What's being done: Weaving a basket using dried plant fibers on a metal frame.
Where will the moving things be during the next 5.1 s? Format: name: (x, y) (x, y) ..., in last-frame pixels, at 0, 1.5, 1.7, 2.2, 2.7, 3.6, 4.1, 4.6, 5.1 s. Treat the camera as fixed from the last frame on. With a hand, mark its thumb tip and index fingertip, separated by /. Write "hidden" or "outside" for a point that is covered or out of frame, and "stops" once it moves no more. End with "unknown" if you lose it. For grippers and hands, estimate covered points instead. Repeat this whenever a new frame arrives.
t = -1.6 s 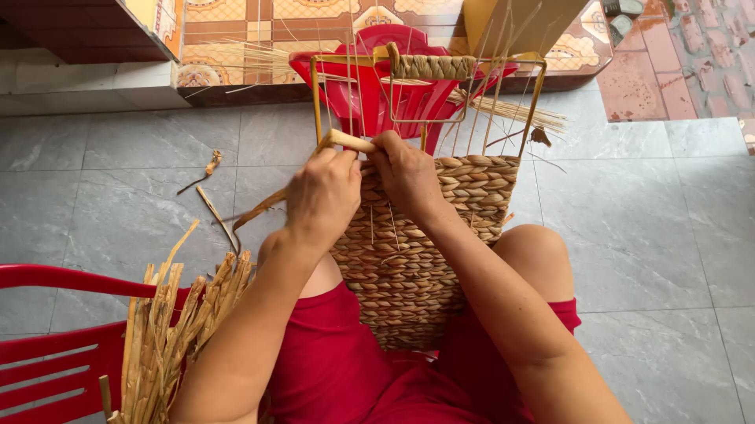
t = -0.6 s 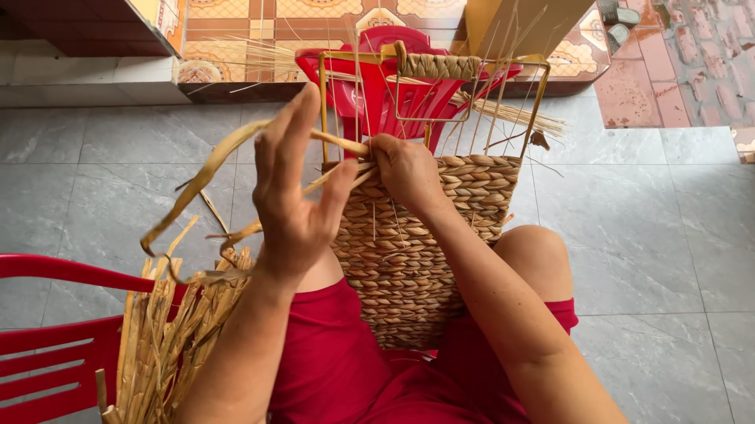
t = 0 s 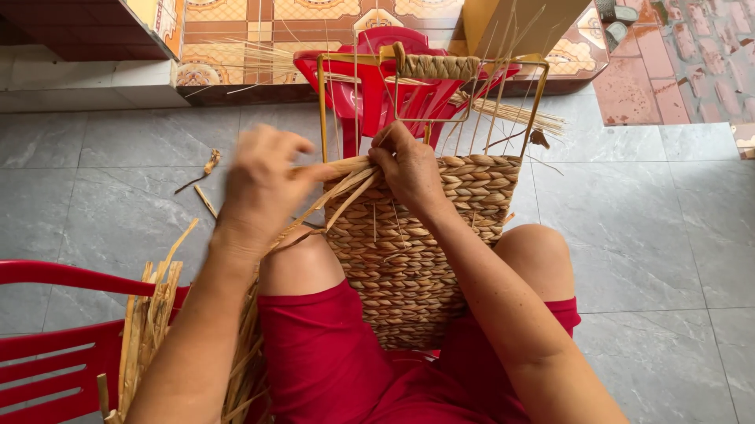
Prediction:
dried fiber weaving strand: (319, 174) (297, 103) (306, 105) (322, 167) (343, 172) (260, 134) (319, 102) (325, 97) (326, 160)
left hand: (328, 175)/(305, 153) (342, 124)/(343, 131) (356, 139)/(360, 136) (360, 176)/(353, 130) (335, 166)/(333, 159) (332, 152)/(319, 152) (341, 160)/(331, 157) (338, 124)/(331, 132) (328, 162)/(315, 155)
right hand: (372, 149)/(378, 143) (369, 146)/(369, 146) (370, 146)/(369, 143) (361, 149)/(363, 145) (364, 146)/(367, 144) (344, 148)/(349, 148) (356, 148)/(357, 136) (356, 142)/(355, 138) (345, 149)/(348, 146)

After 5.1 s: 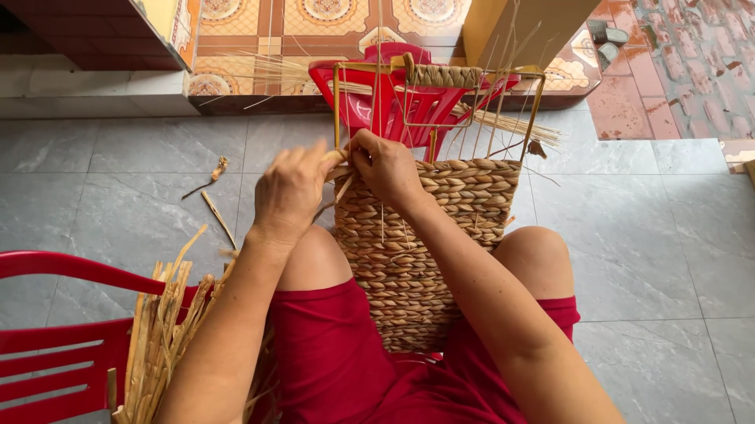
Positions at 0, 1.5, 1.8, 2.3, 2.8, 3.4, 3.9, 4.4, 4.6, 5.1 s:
dried fiber weaving strand: (334, 160) (341, 167) (314, 166) (304, 108) (311, 101) (297, 147) (276, 163) (267, 139) (266, 134) (272, 139)
left hand: (336, 162)/(323, 156) (318, 161)/(322, 157) (330, 165)/(317, 157) (339, 173)/(324, 169) (336, 133)/(350, 133) (288, 130)/(300, 138) (341, 189)/(336, 188) (320, 198)/(294, 188) (344, 181)/(327, 167) (336, 161)/(335, 157)
right hand: (352, 151)/(355, 148) (349, 145)/(343, 137) (336, 169)/(330, 152) (350, 147)/(357, 133) (346, 148)/(348, 144) (372, 111)/(363, 104) (314, 177)/(343, 163) (298, 153)/(309, 140) (289, 144)/(308, 139) (297, 148)/(313, 142)

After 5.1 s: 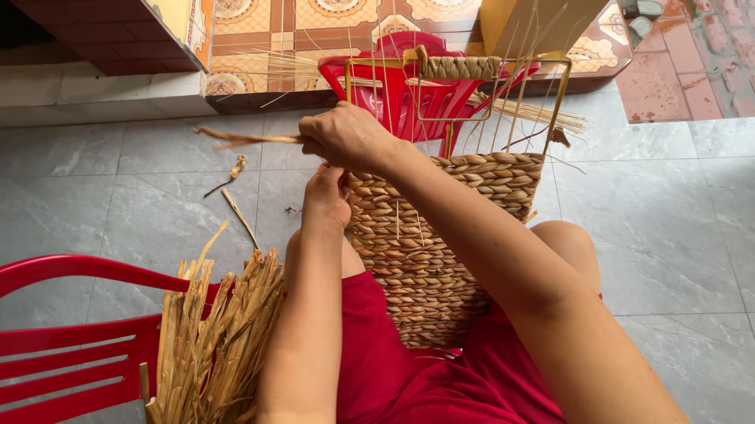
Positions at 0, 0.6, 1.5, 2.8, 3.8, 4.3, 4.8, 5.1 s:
woven basket on a metal frame: (436, 214) (438, 213) (443, 218) (431, 219) (420, 218) (422, 212) (425, 204) (421, 205)
dried fiber weaving strand: (277, 139) (295, 160) (302, 166) (291, 176) (341, 232) (333, 244) (370, 160) (440, 143)
left hand: (342, 158)/(342, 154) (352, 145)/(365, 142) (350, 160)/(366, 164) (338, 163)/(350, 163) (342, 183)/(341, 167) (342, 169)/(348, 162) (364, 151)/(358, 151) (360, 160)/(362, 148)
right hand: (302, 147)/(317, 140) (366, 138)/(372, 116) (460, 189)/(461, 167) (514, 184)/(508, 176) (446, 245)/(428, 243) (355, 155)/(349, 156) (366, 180)/(356, 169) (395, 165)/(403, 156)

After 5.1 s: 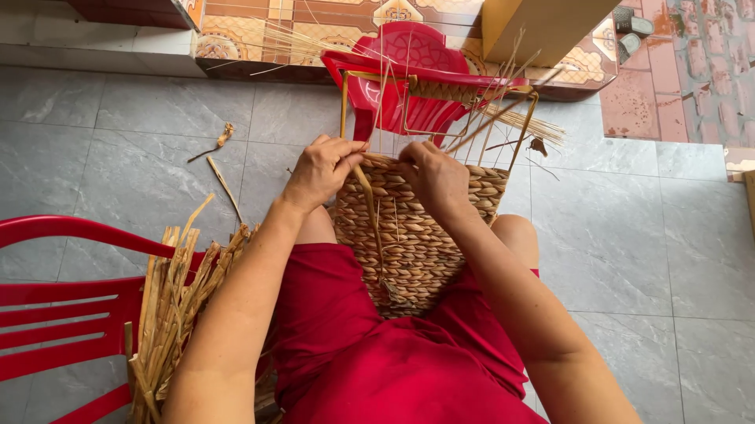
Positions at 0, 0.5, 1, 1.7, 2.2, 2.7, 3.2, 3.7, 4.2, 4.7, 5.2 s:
woven basket on a metal frame: (415, 208) (418, 210) (416, 210) (420, 209) (419, 209) (425, 209) (422, 203) (433, 202) (425, 199) (422, 209) (420, 212)
dried fiber weaving strand: (442, 151) (456, 169) (471, 178) (467, 191) (375, 207) (399, 213) (404, 209) (404, 210) (396, 205) (394, 216) (395, 220)
metal scissors: hidden hidden hidden hidden hidden hidden hidden hidden hidden (538, 170) (529, 257)
left hand: (361, 157)/(365, 145) (352, 149)/(359, 152) (364, 146)/(365, 144) (357, 148)/(357, 144) (367, 154)/(378, 150) (375, 157)/(367, 132) (375, 146)/(373, 143) (378, 151)/(375, 148) (369, 144)/(367, 141) (364, 153)/(363, 151) (363, 155)/(362, 151)
right hand: (396, 166)/(404, 158) (370, 203)/(382, 195) (385, 153)/(382, 146) (378, 144)/(381, 144) (419, 173)/(424, 152) (496, 188)/(490, 186) (496, 176)/(491, 171) (463, 152)/(455, 144) (460, 197)/(449, 184) (525, 177)/(528, 169) (539, 275)/(514, 259)

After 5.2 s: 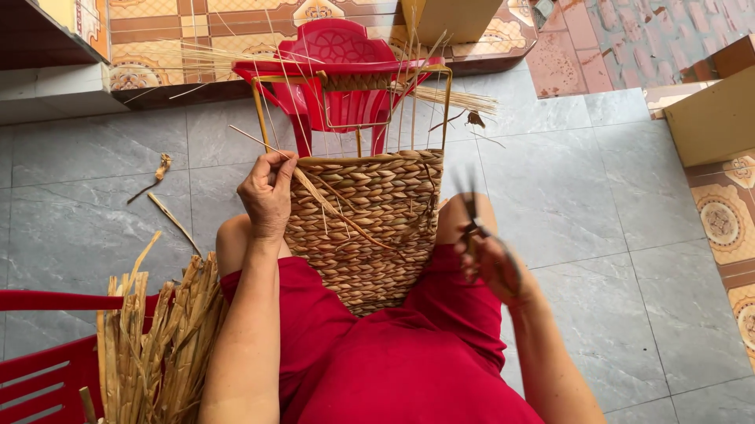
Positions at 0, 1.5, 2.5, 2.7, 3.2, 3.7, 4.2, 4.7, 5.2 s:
dried fiber weaving strand: (339, 216) (334, 214) (327, 207) (313, 195) (333, 141) (363, 147) (378, 132) (403, 139) (402, 140)
metal scissors: (474, 224) (477, 126) hidden hidden hidden hidden hidden hidden hidden
left hand: (291, 158)/(290, 155) (290, 160)/(287, 155) (286, 148)/(282, 144) (288, 150)/(282, 145) (314, 152)/(308, 150) (300, 148)/(301, 146) (316, 149)/(323, 149) (117, 297)/(88, 293) (128, 354)/(131, 361)
right hand: (485, 239)/(462, 229) (475, 144)/(488, 122) (441, 159)/(433, 158) (312, 200)/(327, 165) (337, 148)/(328, 147) (324, 140)/(324, 138) (321, 160)/(335, 151) (338, 164)/(348, 163) (341, 166)/(350, 165)

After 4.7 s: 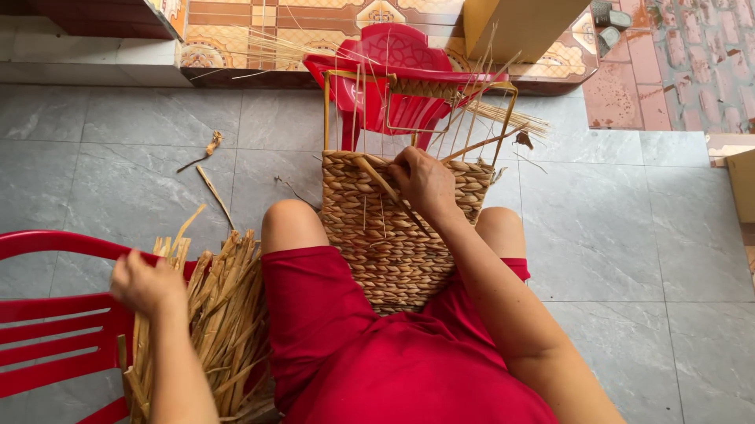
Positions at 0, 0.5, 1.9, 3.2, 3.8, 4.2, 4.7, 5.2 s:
long dried fiber strand: hidden (161, 296) (343, 155) hidden (483, 206) (491, 196) (504, 194) (496, 246)
left hand: (162, 261)/(138, 253) (161, 316)/(163, 323) (387, 179)/(382, 165) (364, 155)/(361, 141) (366, 159)/(363, 152) (372, 143)/(367, 137) (384, 146)/(378, 145) (388, 144)/(387, 143)

